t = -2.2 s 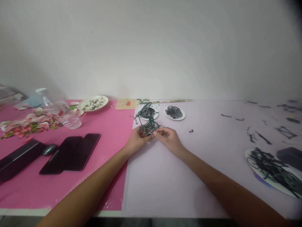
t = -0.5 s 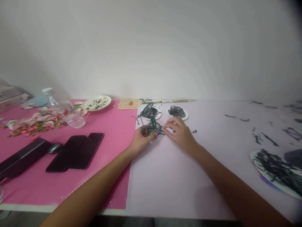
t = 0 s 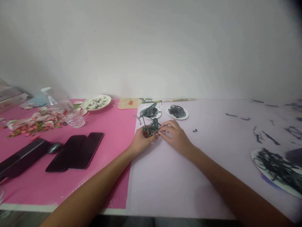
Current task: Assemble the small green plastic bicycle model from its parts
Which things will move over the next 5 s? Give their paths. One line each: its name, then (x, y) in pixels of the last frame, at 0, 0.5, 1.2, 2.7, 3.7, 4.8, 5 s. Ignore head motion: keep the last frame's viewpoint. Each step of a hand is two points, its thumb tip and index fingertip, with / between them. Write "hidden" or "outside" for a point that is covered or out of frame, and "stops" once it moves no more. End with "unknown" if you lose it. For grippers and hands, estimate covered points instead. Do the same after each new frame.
small green model bicycle: (151, 125) (152, 125) (152, 124) (152, 125) (151, 126) (146, 122) (145, 121)
left hand: (160, 134)/(156, 131) (160, 134)/(155, 129) (159, 134)/(156, 128) (158, 135)/(156, 130) (157, 134)/(156, 132) (153, 128)/(150, 128) (153, 128)/(150, 129)
right hand: (161, 132)/(159, 132) (160, 132)/(159, 131) (161, 132)/(160, 131) (160, 133)/(159, 132) (159, 133)/(158, 133) (166, 127)/(163, 125) (162, 131)/(159, 129)

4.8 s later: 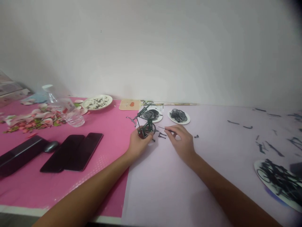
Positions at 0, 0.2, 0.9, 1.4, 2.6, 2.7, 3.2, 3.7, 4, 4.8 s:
small black screwdriver: (167, 129) (166, 135) (166, 136) hidden (166, 136) stops
right hand: (167, 132)/(165, 129) (163, 136)/(160, 133) (162, 137)/(158, 134) (164, 139)/(157, 135) (163, 135)/(166, 141) (163, 136)/(163, 137) stops

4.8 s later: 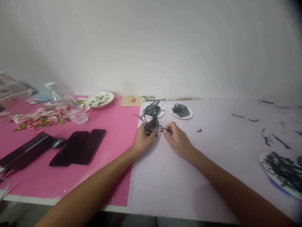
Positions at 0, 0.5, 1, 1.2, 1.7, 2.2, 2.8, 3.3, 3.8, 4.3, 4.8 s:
small green model bicycle: (151, 122) (152, 122) (151, 122) (151, 122) (151, 122) (151, 122) (157, 125) (162, 131) (163, 132) stops
small black screwdriver: (167, 131) (167, 130) (166, 130) (167, 131) (166, 130) (167, 130) (175, 126) (169, 128) (168, 130) stops
left hand: (158, 130)/(155, 125) (159, 130)/(156, 126) (158, 130)/(154, 125) (158, 130)/(155, 126) (157, 130)/(155, 125) (157, 129)/(154, 125) (164, 136)/(160, 132) (169, 141)/(166, 141) (166, 138)/(165, 142) stops
right hand: (164, 131)/(166, 131) (165, 129)/(170, 135) (164, 130)/(166, 131) (164, 130)/(168, 134) (164, 131)/(166, 132) (164, 131)/(167, 133) (172, 127)/(171, 127) (168, 130)/(166, 127) (164, 132)/(164, 129) stops

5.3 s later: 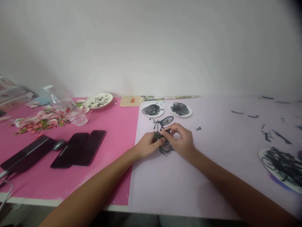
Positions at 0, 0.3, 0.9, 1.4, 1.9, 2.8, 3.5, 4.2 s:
right hand: (163, 132)/(165, 131) (165, 131)/(163, 128) (166, 130)/(163, 126) (166, 130)/(162, 124) (167, 130)/(162, 122) (168, 130)/(160, 127) (161, 133)/(161, 136) (163, 134)/(161, 137)

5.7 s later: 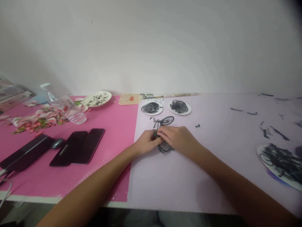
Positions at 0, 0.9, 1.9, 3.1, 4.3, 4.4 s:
small green model bicycle: (161, 132) (161, 131) (154, 124) stops
left hand: (162, 138)/(160, 142) (163, 135)/(163, 138) (159, 127)/(156, 125) (162, 131)/(160, 125) stops
right hand: (160, 134)/(161, 136) (164, 129)/(164, 131) (175, 118)/(170, 123) (169, 125)/(167, 126) (166, 124)/(166, 126) (167, 124)/(166, 125)

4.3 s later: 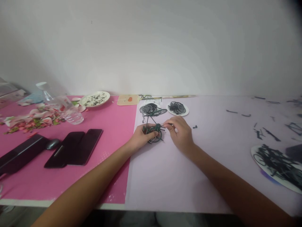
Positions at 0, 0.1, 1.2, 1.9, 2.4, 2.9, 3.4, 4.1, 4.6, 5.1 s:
small black screwdriver: (168, 124) (168, 124) (167, 127) (166, 127) (163, 128) (165, 128) (166, 129) (167, 127) (166, 126) (165, 129)
right hand: (165, 125)/(164, 126) (165, 125)/(164, 126) (161, 129)/(163, 129) (161, 129)/(162, 129) (161, 128)/(158, 127) (163, 127)/(157, 126) (161, 128)/(158, 124) (164, 125)/(161, 121) (164, 126)/(162, 127) (160, 130)/(160, 131)

